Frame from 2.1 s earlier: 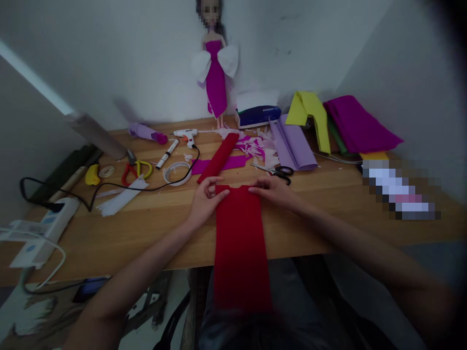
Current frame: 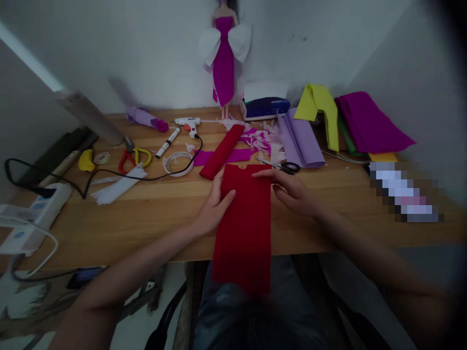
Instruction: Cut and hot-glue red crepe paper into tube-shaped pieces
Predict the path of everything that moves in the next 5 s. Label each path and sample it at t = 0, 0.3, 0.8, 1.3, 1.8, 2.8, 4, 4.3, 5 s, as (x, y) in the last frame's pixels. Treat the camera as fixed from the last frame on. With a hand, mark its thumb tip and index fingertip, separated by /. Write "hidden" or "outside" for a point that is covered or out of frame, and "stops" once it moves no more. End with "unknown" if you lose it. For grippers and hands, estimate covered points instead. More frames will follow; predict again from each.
red crepe paper sheet: (244, 226) (225, 236) (218, 245) (227, 254) (228, 241) (230, 233) (242, 249) (240, 254) (236, 244)
left hand: (236, 190)/(229, 166) (232, 185)/(237, 174) (241, 209)/(242, 196) (235, 221)/(236, 216) (234, 216)/(234, 213) (257, 198)/(253, 187) (258, 205)/(256, 192) unknown
right hand: (270, 188)/(252, 179) (258, 190)/(255, 192) (247, 211)/(254, 206) (266, 210)/(266, 205) (262, 206)/(269, 194) (261, 192)/(262, 191) (261, 199)/(259, 194) (259, 204)/(258, 202) (259, 206)/(263, 200)

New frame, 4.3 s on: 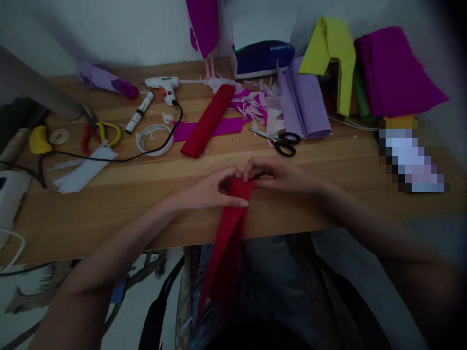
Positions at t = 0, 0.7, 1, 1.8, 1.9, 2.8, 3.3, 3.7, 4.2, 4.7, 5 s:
red crepe paper sheet: (227, 243) (222, 233) (221, 228) (202, 225) (204, 225) (229, 242) (224, 244) (224, 246) (242, 218) (250, 209) (251, 211)
right hand: (249, 186)/(248, 183) (249, 189)/(253, 181) (248, 188)/(254, 183) (243, 186)/(251, 183) (243, 186)/(250, 184) (245, 193)/(253, 183) (243, 194)/(247, 191) (243, 196)/(250, 194) (248, 162)/(241, 167) (250, 170)/(250, 169) (251, 166)/(253, 169)

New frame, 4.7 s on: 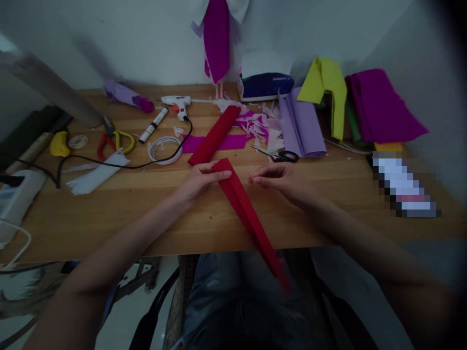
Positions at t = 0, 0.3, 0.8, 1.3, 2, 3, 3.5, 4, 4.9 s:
red crepe paper sheet: (250, 220) (251, 222) (252, 223) (252, 216) (231, 143) (241, 144) (216, 159) (210, 172) (253, 215)
left hand: (232, 175)/(230, 173) (233, 176)/(231, 174) (236, 179)/(233, 178) (230, 173)/(228, 174) (189, 134)/(189, 139) (195, 139)/(196, 145) (191, 137)/(206, 138) (222, 172)/(230, 169) (259, 222)/(261, 210)
right hand: (251, 183)/(251, 182) (253, 179)/(255, 183) (237, 205)/(228, 198) (243, 202)/(236, 192) (282, 144)/(283, 157) (289, 140)/(291, 145) (272, 192)/(274, 194) unknown

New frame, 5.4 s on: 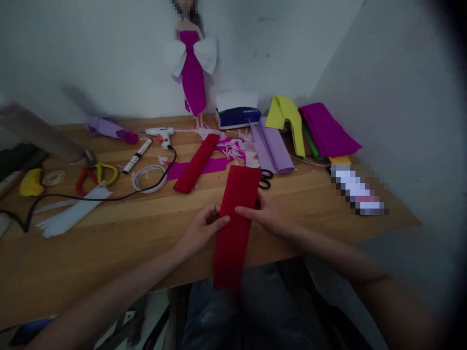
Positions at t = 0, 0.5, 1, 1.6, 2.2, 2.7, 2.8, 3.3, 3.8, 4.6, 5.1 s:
red crepe paper sheet: (236, 226) (233, 225) (232, 223) (219, 228) (223, 236) (224, 231) (227, 217) (232, 197) (231, 180) (227, 186) (228, 186)
left hand: (233, 218)/(226, 220) (227, 215)/(232, 202) (220, 210)/(230, 199) (218, 207)/(226, 200) (228, 213)/(235, 213) (225, 208)/(234, 215) (223, 196)/(235, 207) (241, 148)/(248, 154) (250, 145)/(243, 146) (237, 142)/(237, 144) (221, 139)/(231, 145)
right hand: (232, 211)/(233, 195) (230, 206)/(229, 194) (246, 188)/(235, 181) (241, 197)/(237, 189) (245, 197)/(242, 202) (253, 175)/(250, 172) (253, 157)/(248, 156) (259, 134)/(259, 133) (251, 129)/(249, 126) (239, 133)/(241, 132) (242, 125)/(242, 129)

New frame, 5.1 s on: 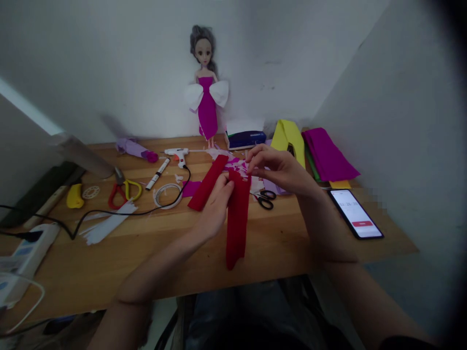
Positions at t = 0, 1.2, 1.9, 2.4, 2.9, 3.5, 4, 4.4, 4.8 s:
red crepe paper sheet: (237, 218) (240, 211) (237, 215) (238, 217) (234, 214) (239, 211) (239, 223) (241, 227) (235, 226)
left hand: (233, 180)/(241, 181) (239, 179)/(238, 179) (242, 181)/(239, 182) (241, 182)/(240, 183) (242, 181)/(239, 182) (260, 206)/(246, 180) (254, 191)/(261, 191) (266, 212)/(257, 193) (253, 195)/(253, 192)
right hand: (250, 173)/(249, 175) (256, 164)/(253, 167) (252, 173)/(249, 163) (257, 173)/(253, 162) (256, 178)/(257, 173) (252, 178)/(258, 177) (257, 179)/(256, 179) (259, 184)/(259, 186) (260, 183)/(260, 186)

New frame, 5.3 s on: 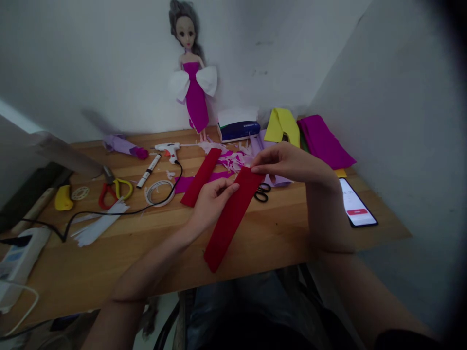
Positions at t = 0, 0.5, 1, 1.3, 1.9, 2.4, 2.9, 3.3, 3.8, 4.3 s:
red crepe paper sheet: (231, 218) (233, 216) (241, 221) (240, 223) (241, 221) (245, 228) (237, 237) (239, 236) (241, 234) (237, 234)
left hand: (241, 184)/(238, 194) (241, 183)/(242, 192) (259, 212)/(250, 194) (258, 207)/(258, 205) (252, 197)/(256, 197) (247, 202)/(250, 210) (233, 205)/(230, 213) (232, 206)/(233, 211) (233, 207)/(236, 212) (233, 209)/(230, 210)
right hand: (251, 172)/(254, 177) (252, 170)/(255, 177) (255, 171)/(257, 176) (255, 174)/(256, 178) (237, 188)/(241, 192) (234, 195)/(236, 195) (231, 199)/(230, 201) (235, 192)/(233, 204) (236, 192)/(229, 191) (232, 196)/(227, 200)

